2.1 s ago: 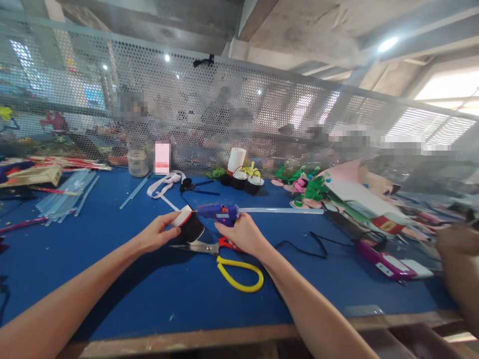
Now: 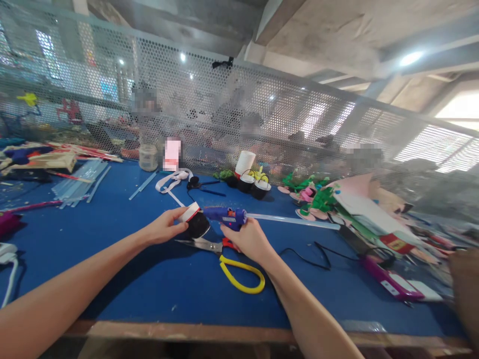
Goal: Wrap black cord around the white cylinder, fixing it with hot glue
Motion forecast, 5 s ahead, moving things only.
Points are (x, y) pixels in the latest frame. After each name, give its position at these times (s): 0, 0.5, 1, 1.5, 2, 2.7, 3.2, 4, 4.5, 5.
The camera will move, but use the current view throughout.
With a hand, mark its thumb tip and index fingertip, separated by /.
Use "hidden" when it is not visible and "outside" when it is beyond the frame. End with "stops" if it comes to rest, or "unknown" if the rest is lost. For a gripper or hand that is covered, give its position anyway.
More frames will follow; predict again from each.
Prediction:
white cylinder with black wrapping: (195, 220) (196, 220) (196, 219) (193, 215) (193, 208) (194, 202) (196, 212) (202, 221) (205, 223) (205, 225)
blue hot glue gun: (228, 216) (229, 212) (233, 207) (240, 203) (233, 210) (256, 217) stops
thin black cord: (191, 196) (191, 196) (191, 196) (191, 196) (191, 196) (193, 221) (214, 206) (218, 206) stops
left hand: (189, 224)/(200, 215) (189, 223)/(200, 215) (190, 222)/(199, 214) (187, 218)/(194, 212) (188, 213)/(192, 205) (189, 208)/(191, 205) (191, 217)/(195, 213) (198, 226)/(200, 225) (198, 228)/(203, 225) (197, 230)/(205, 223)
right hand: (224, 225)/(233, 238) (224, 221)/(227, 230) (225, 218)/(231, 225) (238, 206)/(239, 218) (216, 218)/(220, 227) (186, 226)/(188, 214) (219, 203)/(209, 209) unknown

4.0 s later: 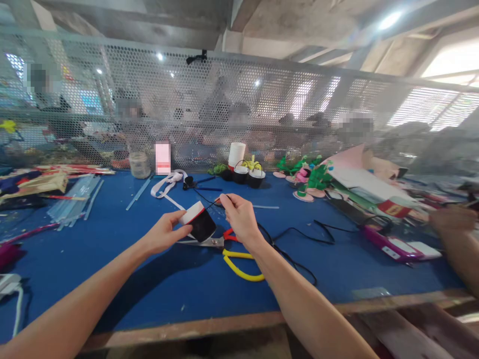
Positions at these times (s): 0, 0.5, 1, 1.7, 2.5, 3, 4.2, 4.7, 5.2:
white cylinder with black wrapping: (198, 221) (200, 223) (201, 225) (199, 225) (197, 227) (179, 198) (195, 215) (195, 218) (195, 221)
blue hot glue gun: (244, 211) (244, 211) (244, 211) (244, 211) (244, 211) (244, 211) (237, 187) (222, 211) (219, 218)
thin black cord: (209, 205) (212, 204) (210, 206) (204, 207) (200, 210) (202, 218) (187, 197) stops
left hand: (194, 227)/(197, 225) (194, 229)/(199, 225) (194, 231)/(202, 223) (203, 234)/(204, 225) (199, 227)/(205, 226) (176, 204)/(179, 202) (191, 221)/(195, 221) unknown

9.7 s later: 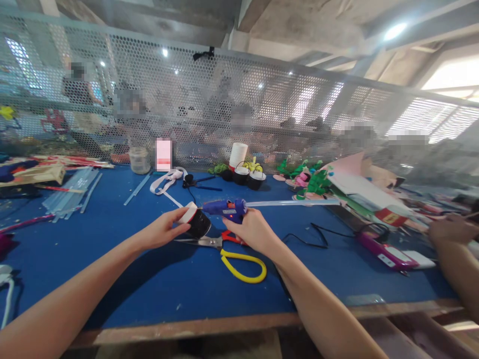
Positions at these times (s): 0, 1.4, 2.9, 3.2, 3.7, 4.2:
left hand: (191, 224)/(199, 213) (191, 225)/(198, 215) (190, 224)/(197, 212) (190, 224)/(197, 212) (190, 224)/(195, 214) (188, 216)/(189, 216)
right hand: (225, 219)/(234, 230) (223, 227)/(228, 234) (221, 225)/(230, 233) (224, 222)/(232, 230) (225, 213)/(229, 216) (232, 201)/(236, 212)

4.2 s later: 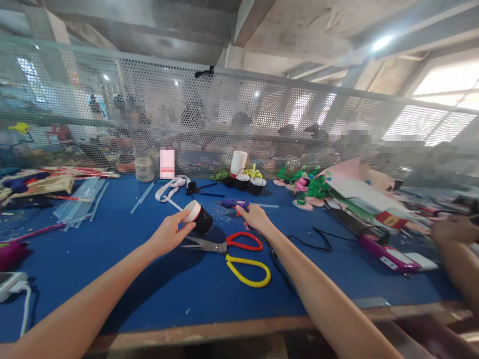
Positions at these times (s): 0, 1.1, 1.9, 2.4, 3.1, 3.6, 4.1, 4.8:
white cylinder with black wrapping: (198, 217) (195, 207) (207, 227) (208, 228) (209, 229) (208, 230) (205, 230) (203, 229)
blue hot glue gun: (237, 206) (245, 215) stops
thin black cord: (192, 197) (199, 224) (219, 210) (219, 211) (217, 212) (216, 213) (210, 217) (206, 219)
left hand: (195, 222)/(195, 222) (191, 213)/(190, 214) (203, 232)/(204, 228) (204, 234)/(204, 229) (204, 236)/(201, 232) (203, 237)/(203, 233) (207, 235)/(208, 229) (208, 229)/(209, 230)
right hand: (236, 207)/(239, 218) (201, 226)/(204, 223) (224, 208)/(222, 214) (222, 209)/(223, 214) (218, 212)/(221, 218) (218, 212)/(218, 219) (212, 221)/(213, 223) (206, 226)/(206, 227)

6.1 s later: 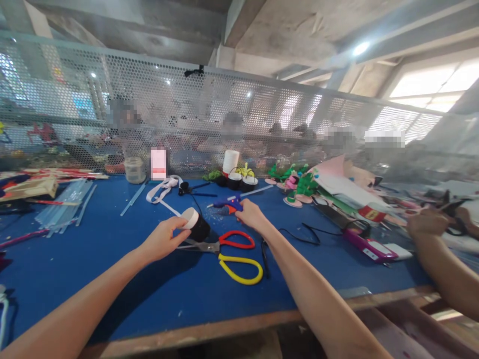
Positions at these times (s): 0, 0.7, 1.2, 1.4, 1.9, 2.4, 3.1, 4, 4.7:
blue hot glue gun: (231, 204) (218, 213) (214, 220) (214, 219) (214, 218) (214, 219) (215, 218) (219, 214) (220, 213)
right hand: (237, 212)/(237, 207) (217, 225)/(219, 226) (215, 229)/(222, 238) (216, 228)/(221, 233) (215, 227)/(220, 232) (215, 227)/(219, 232) (216, 226)/(222, 233) (218, 224)/(223, 230) (218, 223)/(224, 230)

